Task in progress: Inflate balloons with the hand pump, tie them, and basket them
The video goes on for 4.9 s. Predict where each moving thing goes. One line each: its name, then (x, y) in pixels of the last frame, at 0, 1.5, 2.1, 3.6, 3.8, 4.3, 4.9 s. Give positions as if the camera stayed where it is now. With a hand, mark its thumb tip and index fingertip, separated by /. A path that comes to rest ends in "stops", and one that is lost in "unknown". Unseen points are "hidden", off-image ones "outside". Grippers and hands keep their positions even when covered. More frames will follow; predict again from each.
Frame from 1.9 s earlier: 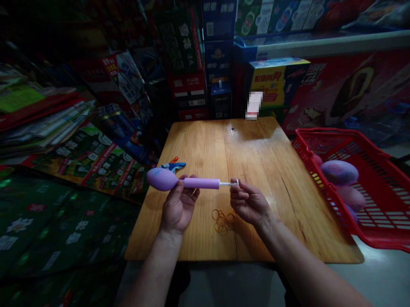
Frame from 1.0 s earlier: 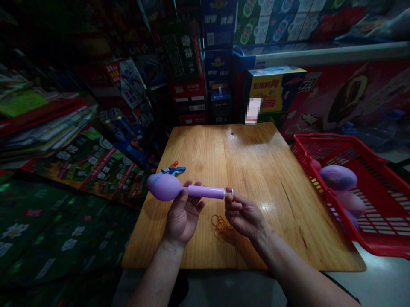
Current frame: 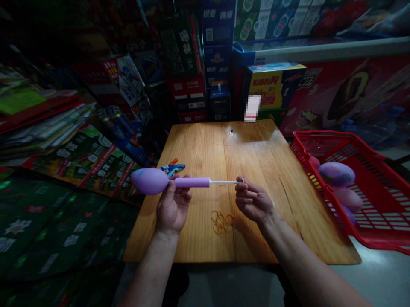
purple balloon with blue print: (150, 181) (164, 181) (152, 179) (163, 178) (149, 182) (145, 182) (144, 182)
purple hand pump: (192, 182) (204, 186) (194, 183) (203, 188) (193, 184) stops
left hand: (176, 183)/(179, 176) (184, 184)/(188, 179) (177, 182)/(181, 177) (183, 185)/(188, 180) (176, 184)/(180, 178) stops
right hand: (240, 185)/(240, 181) (234, 188)/(232, 185) (240, 184)/(238, 182) (233, 188)/(230, 186) (237, 186)/(235, 184) stops

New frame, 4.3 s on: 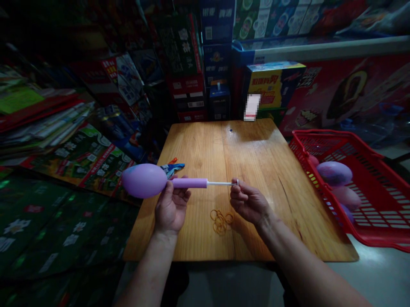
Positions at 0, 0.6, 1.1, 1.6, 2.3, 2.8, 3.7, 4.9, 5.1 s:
purple balloon with blue print: (144, 181) (144, 181) (145, 179) (147, 181) (160, 180) (158, 180) (151, 180) (156, 180) (154, 177)
purple hand pump: (190, 182) (191, 183) (192, 184) (192, 184) (204, 189) (203, 188) (197, 186) stops
left hand: (172, 183)/(177, 177) (173, 184)/(178, 178) (173, 183)/(178, 177) (174, 183)/(178, 177) (185, 186)/(189, 181) (185, 187)/(190, 181) (178, 185)/(182, 179) stops
right hand: (237, 185)/(235, 183) (236, 186)/(234, 183) (235, 186)/(233, 184) (235, 185)/(233, 183) (228, 190)/(226, 187) (226, 192)/(223, 188) (232, 186)/(230, 185) (227, 190)/(224, 188) (232, 188)/(229, 186)

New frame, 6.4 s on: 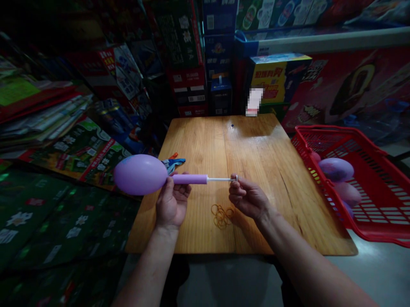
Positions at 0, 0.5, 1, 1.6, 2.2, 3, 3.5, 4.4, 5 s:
purple balloon with blue print: (140, 175) (138, 174) (156, 174) (131, 177) (137, 176) (138, 288) hidden hidden hidden
purple hand pump: (190, 179) (188, 178) (203, 186) (214, 184) (203, 186) stops
left hand: (173, 179)/(178, 174) (171, 179)/(176, 174) (184, 182)/(188, 177) (164, 178)/(166, 175) (168, 183)/(170, 179) (187, 293)/(190, 288) unknown
right hand: (236, 181)/(234, 179) (236, 181)/(234, 179) (225, 184)/(220, 182) (222, 188)/(221, 184) (210, 194)/(210, 183) outside unknown

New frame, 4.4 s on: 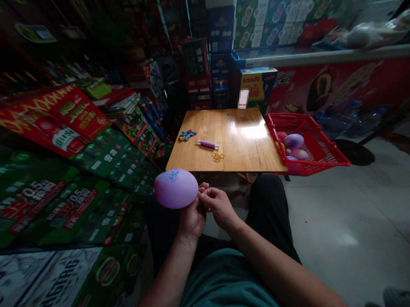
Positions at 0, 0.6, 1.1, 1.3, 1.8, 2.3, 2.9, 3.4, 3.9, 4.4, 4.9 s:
purple balloon with blue print: (176, 188) (175, 188) (174, 188) (174, 188) (173, 186) (171, 186) (174, 186) (174, 188) (170, 187) (199, 186) (202, 205)
left hand: (200, 194)/(201, 189) (199, 193)/(201, 189) (198, 193)/(200, 189) (198, 191)/(200, 188) (196, 189)/(194, 187) (194, 190)/(193, 188) (197, 191)/(196, 188) (196, 190)/(194, 186) (194, 191)/(194, 187) (203, 201)/(205, 197) (206, 198)/(205, 189)
right hand: (202, 194)/(204, 200) (204, 194)/(204, 197) (201, 196)/(204, 199) (203, 191)/(204, 195) (200, 193)/(202, 197) (203, 192)/(204, 197) (199, 194)/(201, 196) (201, 191)/(197, 191) (197, 194)/(196, 199) (207, 188)/(209, 195) (204, 192)/(206, 198)

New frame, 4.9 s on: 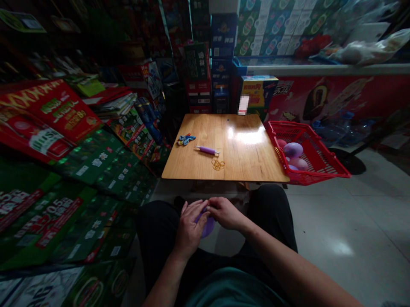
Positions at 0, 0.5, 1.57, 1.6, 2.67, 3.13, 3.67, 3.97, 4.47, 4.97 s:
purple balloon with blue print: (204, 223) (198, 217) (200, 175) (201, 172) (205, 160) (205, 159) (206, 156) (207, 158) stops
yellow rubber band: hidden hidden (219, 153) (220, 153) (212, 145) (207, 145) stops
left hand: (209, 215)/(208, 205) (203, 206)/(204, 203) (199, 158)/(199, 160) (200, 155)/(200, 157) (209, 147)/(210, 148) (208, 147)/(206, 146) (208, 145)/(207, 145) (209, 147)/(210, 146) (211, 147)/(211, 146) (211, 149)/(210, 148)
right hand: (206, 208)/(209, 214) (206, 202)/(207, 207) (221, 152)/(220, 155) (221, 151)/(221, 154) (211, 144)/(213, 146) (208, 142)/(210, 145) unknown

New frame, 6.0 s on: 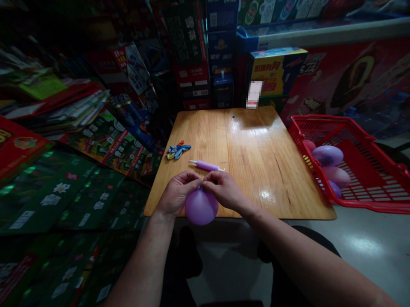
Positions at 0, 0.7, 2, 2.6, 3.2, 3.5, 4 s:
purple balloon with blue print: (201, 206) (199, 200) (201, 203) (200, 196) (207, 174) (220, 173) (263, 167)
yellow rubber band: (202, 184) (201, 181) (204, 182) (205, 174) hidden hidden hidden
left hand: (201, 181)/(200, 178) (199, 177)/(199, 177) (201, 181)/(200, 178) (198, 176)/(198, 169) (204, 178)/(195, 162) (218, 179)/(207, 163) (266, 175)/(247, 157)

